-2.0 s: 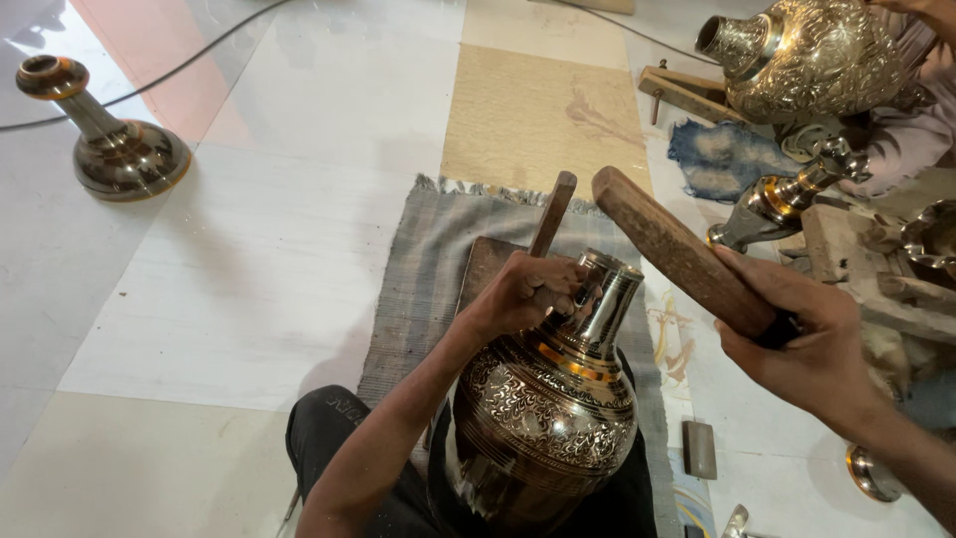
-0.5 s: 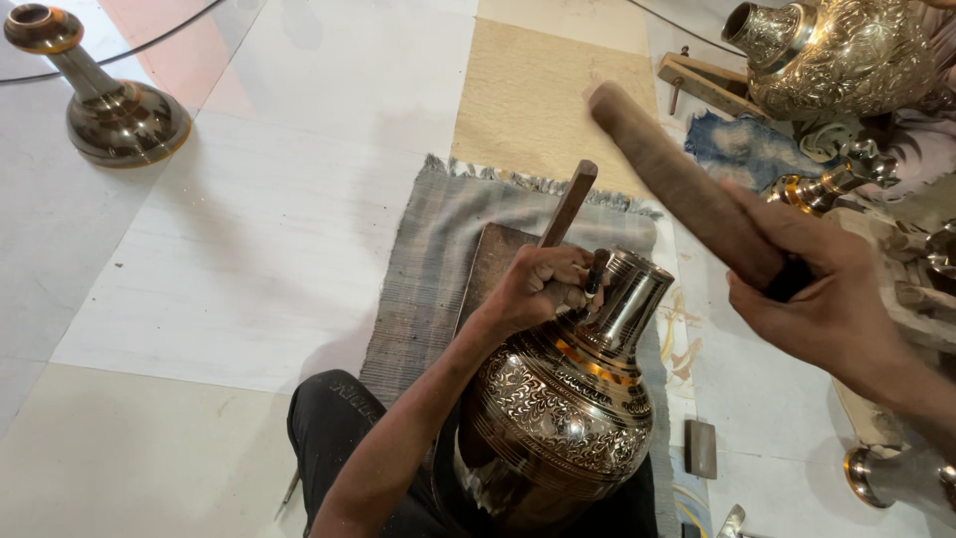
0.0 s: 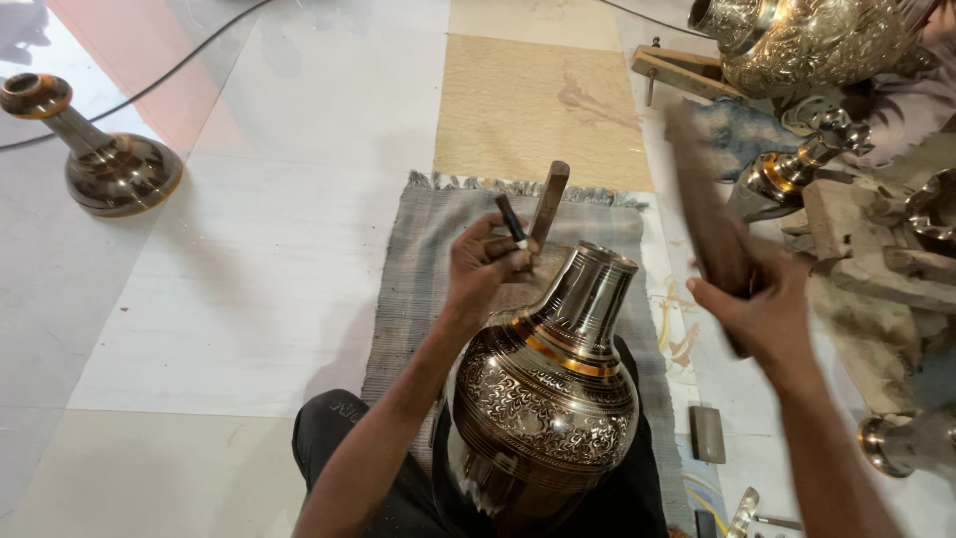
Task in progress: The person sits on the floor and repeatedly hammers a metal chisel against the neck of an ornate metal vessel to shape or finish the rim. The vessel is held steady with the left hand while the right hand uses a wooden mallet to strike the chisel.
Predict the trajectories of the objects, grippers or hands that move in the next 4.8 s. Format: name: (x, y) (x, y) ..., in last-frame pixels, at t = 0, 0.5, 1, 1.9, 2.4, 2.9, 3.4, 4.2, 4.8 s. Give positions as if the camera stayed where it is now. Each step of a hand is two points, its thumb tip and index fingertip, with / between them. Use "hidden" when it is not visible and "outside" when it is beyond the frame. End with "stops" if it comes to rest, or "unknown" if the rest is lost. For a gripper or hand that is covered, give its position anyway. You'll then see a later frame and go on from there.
large engraved metal vase: (544, 395) (539, 371) (528, 372) (535, 378) (528, 373) (524, 370) (528, 368) (528, 370) (514, 370)
wooden mallet stick: (711, 227) (651, 423) (629, 312) (677, 307) (645, 311) (683, 306) (639, 311) (630, 320) (624, 326)
small metal chisel: (514, 227) (574, 276) (580, 295) (581, 300) (577, 299) (576, 297) (581, 294) (583, 300) (567, 299)
left hand: (528, 249)/(528, 224) (563, 297)/(584, 264) (539, 313)/(580, 281) (542, 317)/(584, 281) (534, 320)/(576, 282) (532, 316)/(576, 279) (534, 317)/(579, 278) (532, 325)/(580, 283) (526, 305)/(563, 280)
right hand: (695, 289)/(712, 242) (632, 457)/(629, 445) (615, 369)/(626, 358) (663, 367)/(668, 348) (664, 365)/(668, 349) (662, 370)/(666, 356) (658, 370)/(662, 351) (643, 379)/(655, 349) (649, 376)/(655, 356)

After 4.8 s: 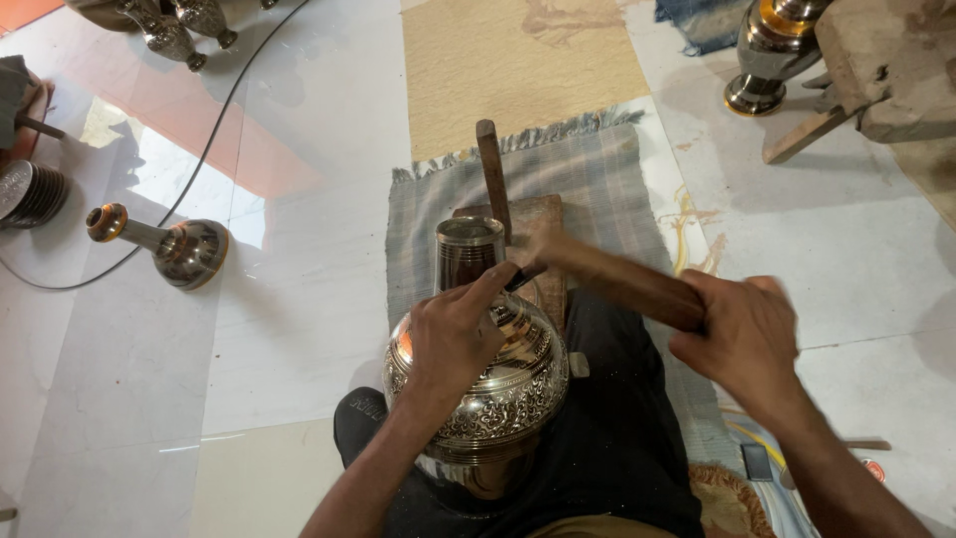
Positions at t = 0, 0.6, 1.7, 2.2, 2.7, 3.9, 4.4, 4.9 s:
large engraved metal vase: (476, 368) (488, 370) (490, 371) (489, 371) (491, 373) (492, 372) (501, 371) (503, 366)
wooden mallet stick: (621, 279) (614, 275) (621, 267) (596, 282) (606, 267) (602, 291) (656, 430) (606, 225)
right hand: (664, 328)/(669, 303) (620, 335)/(633, 319) (649, 327)/(661, 306) (651, 334)/(657, 290) (639, 333)/(649, 314) (653, 361)/(657, 337) (628, 488)/(640, 472) (641, 364)/(667, 335)

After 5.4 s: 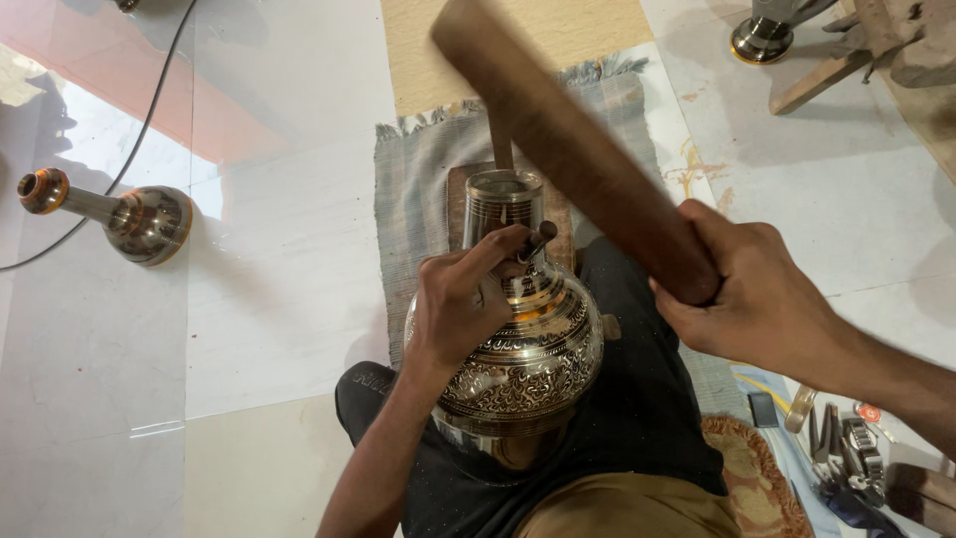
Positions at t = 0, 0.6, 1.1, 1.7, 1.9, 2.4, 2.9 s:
wooden mallet stick: (580, 152) (596, 142) (565, 199) (571, 201) (575, 197) (579, 206) (667, 268)
right hand: (654, 280)/(672, 250) (655, 268)/(674, 237) (665, 291)/(669, 254) (674, 295)/(669, 246) (669, 291)/(668, 257) (681, 306)/(688, 273) (644, 388)/(653, 337)

